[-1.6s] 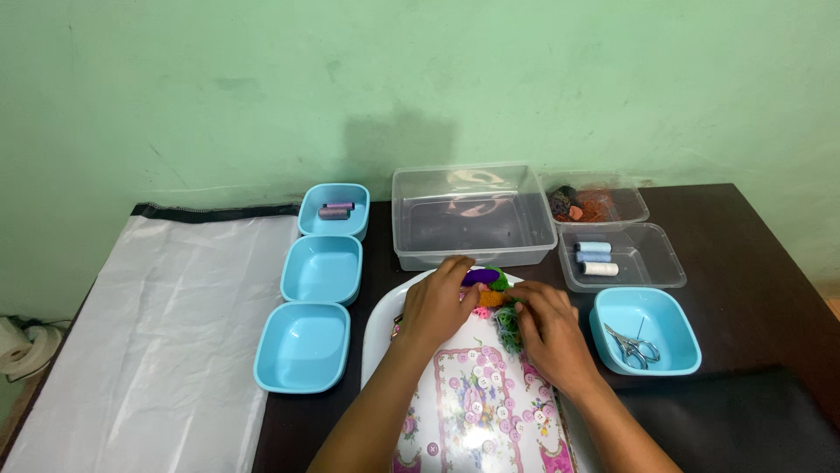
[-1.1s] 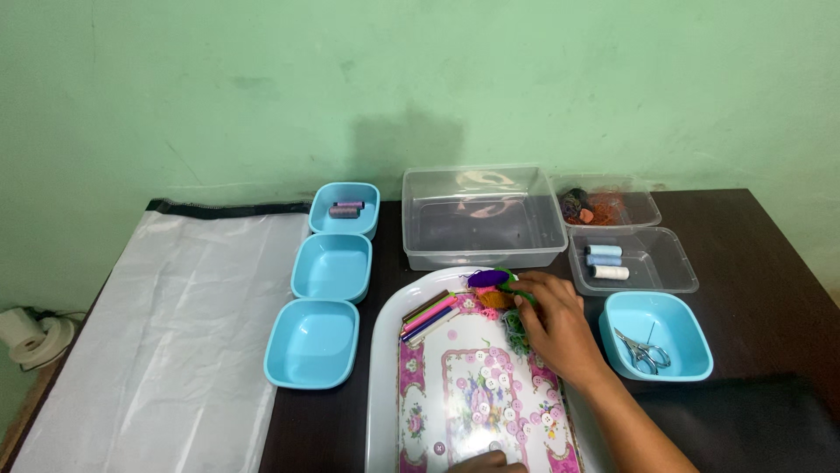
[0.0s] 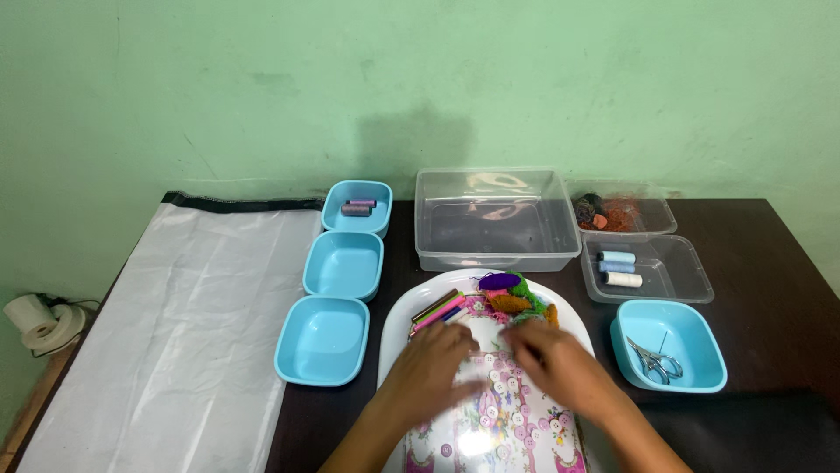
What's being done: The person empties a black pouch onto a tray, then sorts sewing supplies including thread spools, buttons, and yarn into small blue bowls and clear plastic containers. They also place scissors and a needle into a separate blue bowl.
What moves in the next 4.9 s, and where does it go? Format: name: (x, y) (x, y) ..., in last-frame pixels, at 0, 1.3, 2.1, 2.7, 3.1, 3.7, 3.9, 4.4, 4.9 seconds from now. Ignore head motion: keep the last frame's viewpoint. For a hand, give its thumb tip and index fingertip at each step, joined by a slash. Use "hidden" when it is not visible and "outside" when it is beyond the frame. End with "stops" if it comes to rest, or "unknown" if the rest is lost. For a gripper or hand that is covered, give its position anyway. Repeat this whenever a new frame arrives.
small bunch of pink buttons: hidden hidden hidden hidden (461, 371) (453, 374) (436, 369) (438, 370) (452, 367)
small bunch of white buttons: hidden hidden hidden hidden hidden (441, 381) (424, 376) (425, 378) (440, 374)
left hand: (481, 389)/(470, 357) (487, 409)/(486, 383) (467, 386)/(476, 379) (482, 365)/(485, 357) (452, 340)/(467, 352) (430, 338)/(460, 346) (404, 330)/(450, 338) (400, 330)/(451, 337) (421, 329)/(465, 335)
right hand: (512, 353)/(502, 338) (500, 424)/(490, 384) (496, 408)/(485, 388) (498, 413)/(491, 393) (501, 403)/(488, 379) (507, 430)/(498, 390) (524, 471)/(500, 399) (472, 439)/(471, 385) (503, 462)/(481, 436)

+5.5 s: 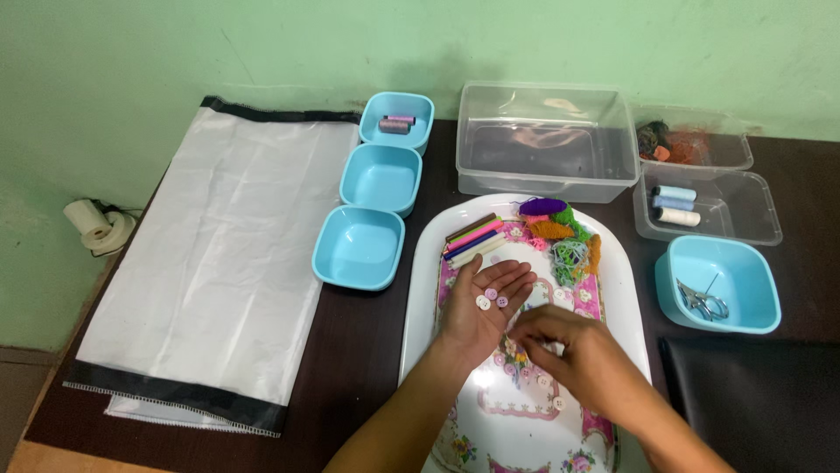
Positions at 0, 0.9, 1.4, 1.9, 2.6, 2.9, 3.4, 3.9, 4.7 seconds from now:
small bunch of pink buttons: (496, 297) (447, 284) (392, 246) (319, 234) (345, 259) (356, 270) (307, 236) (318, 231) (350, 207)
small bunch of white buttons: (483, 302) (443, 274) (388, 251) (315, 249) (352, 260) (350, 250) (381, 227) (376, 259) (376, 259)
left hand: (475, 255)/(515, 265) (422, 236)/(464, 219) (358, 216)/(391, 194) (267, 222)/(300, 189) (275, 233)/(338, 193) (273, 239)/(327, 197) (236, 243)/(273, 196) (241, 233)/(291, 185) (261, 197)/(330, 158)
right hand: (528, 348)/(515, 333) (461, 294)/(449, 269) (401, 249)/(393, 239) (371, 225)/(359, 218) (355, 263)/(329, 255) (339, 258)/(329, 245) (370, 228)/(362, 221) (370, 213)/(352, 204) (339, 216)/(321, 202)

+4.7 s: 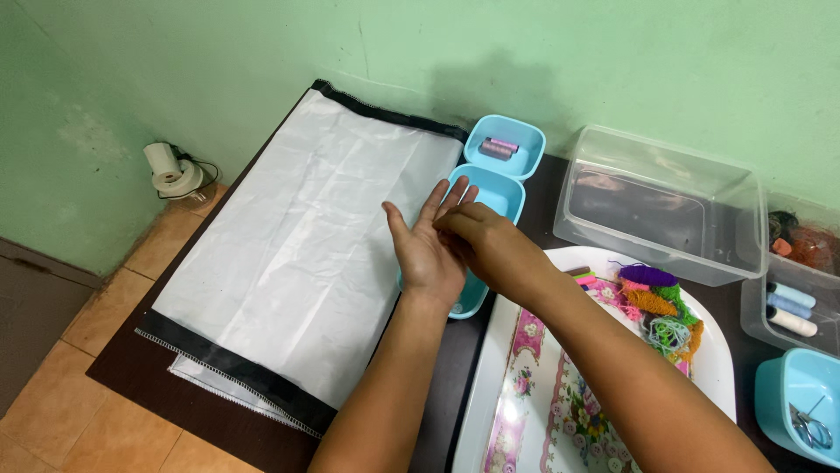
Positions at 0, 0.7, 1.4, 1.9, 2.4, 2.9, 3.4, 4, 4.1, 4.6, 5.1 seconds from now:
small bunch of pink buttons: (445, 229) (472, 216) stops
left hand: (382, 205)/(453, 180) (441, 161)/(456, 161) (573, 414)/(578, 386) (588, 407)/(582, 357) (655, 425)/(629, 349) (614, 368)/(615, 346) (585, 344)/(590, 358) (610, 374)/(605, 362) (618, 385)/(611, 364) (587, 432)/(602, 394) (579, 406)/(590, 399)
right hand: (452, 244)/(439, 225) (497, 187)/(486, 177) (601, 346)/(586, 319) (610, 430)/(606, 389) (585, 464)/(594, 404) (596, 460)/(614, 379) outside/(554, 404) (599, 402)/(598, 375) (607, 399)/(604, 374) (622, 461)/(621, 408) (622, 433)/(610, 397)

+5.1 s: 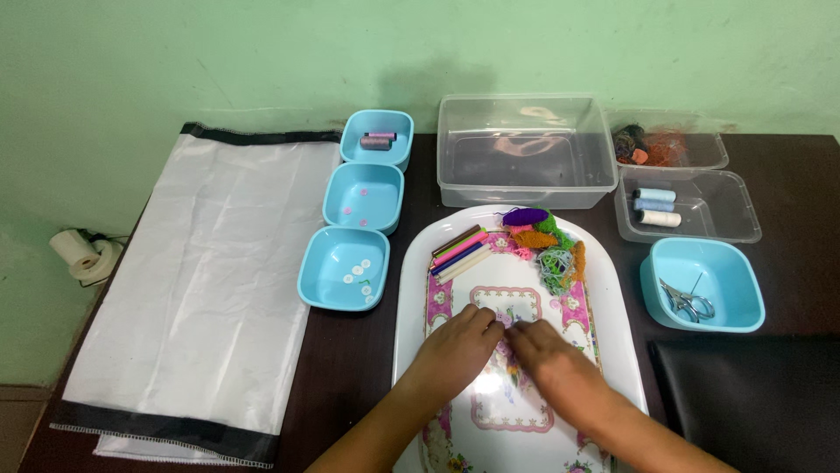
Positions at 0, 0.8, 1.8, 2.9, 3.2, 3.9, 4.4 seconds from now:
few pink buttons: (513, 328) (544, 309) (532, 296) (412, 225) (378, 204) (352, 213) (352, 213)
few pink buttons: hidden (506, 330) (489, 321) (396, 236) (371, 212) (343, 210) (343, 210)
left hand: (484, 347)/(492, 337) (512, 362)/(511, 347) (481, 290)/(497, 306) (383, 257)/(434, 241) (358, 215)/(372, 194) (284, 169)/(324, 169) (407, 267)/(410, 258)
right hand: (528, 357)/(511, 329) (553, 310)/(542, 301) (545, 298)/(533, 289) (428, 286)/(420, 267) (377, 202)/(372, 202) (372, 158)/(368, 169) (432, 250)/(430, 243)

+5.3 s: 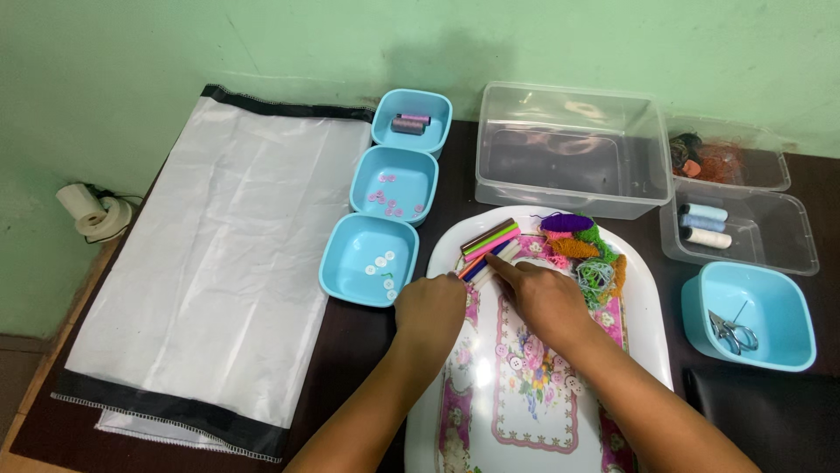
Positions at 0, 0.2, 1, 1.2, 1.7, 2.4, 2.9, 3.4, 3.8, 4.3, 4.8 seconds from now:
pink buttons: hidden hidden hidden hidden hidden (561, 322) (557, 320) (553, 318) (563, 315) (552, 299) (465, 230)
pink buttons: hidden hidden hidden (492, 307) hidden hidden hidden hidden hidden (465, 296) (426, 243)
left hand: (446, 300)/(446, 297) (446, 295)/(451, 282) (496, 318)/(495, 313) (490, 306)/(494, 303) (498, 318)/(489, 330) (507, 324)/(511, 326) (516, 360)/(520, 348) (507, 369)/(507, 369) (512, 389)/(505, 376) (445, 266)/(487, 265) (374, 207)/(439, 201)
right hand: (504, 284)/(489, 254) (502, 289)/(478, 255) (523, 320)/(512, 303) (529, 348)/(523, 328) (541, 359)/(537, 348) (567, 312)/(554, 312) (539, 331)/(541, 322) (560, 315)/(549, 307) (587, 288)/(564, 306) (582, 267)/(559, 287) (483, 220)/(471, 217)

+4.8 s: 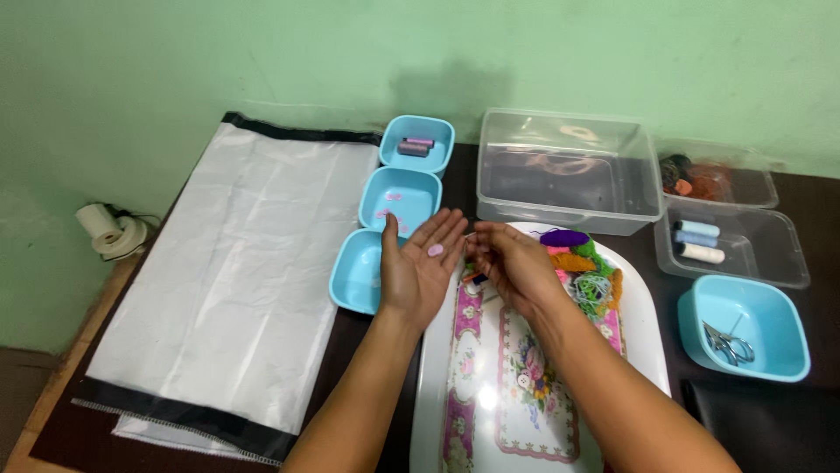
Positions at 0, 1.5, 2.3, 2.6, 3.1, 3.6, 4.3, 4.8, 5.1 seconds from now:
single pink button: hidden hidden hidden hidden hidden hidden (460, 226) (390, 189) hidden
single pink button: hidden hidden hidden hidden hidden (588, 338) (506, 245) (433, 188) hidden
left hand: (387, 215)/(447, 211) (423, 156)/(425, 149) (587, 237)/(586, 212) (569, 299)/(569, 285) (563, 351)/(561, 332) (559, 347)/(564, 337) (461, 232)/(460, 222) (387, 189)/(388, 175) (393, 188)/(394, 168)
right hand: (489, 229)/(477, 226) (435, 169)/(432, 155) (587, 237)/(590, 208) (605, 303)/(601, 283) (594, 340)/(591, 329) (583, 350)/(593, 345) (510, 242)/(505, 240) (434, 184)/(433, 181) (440, 184)/(431, 180)

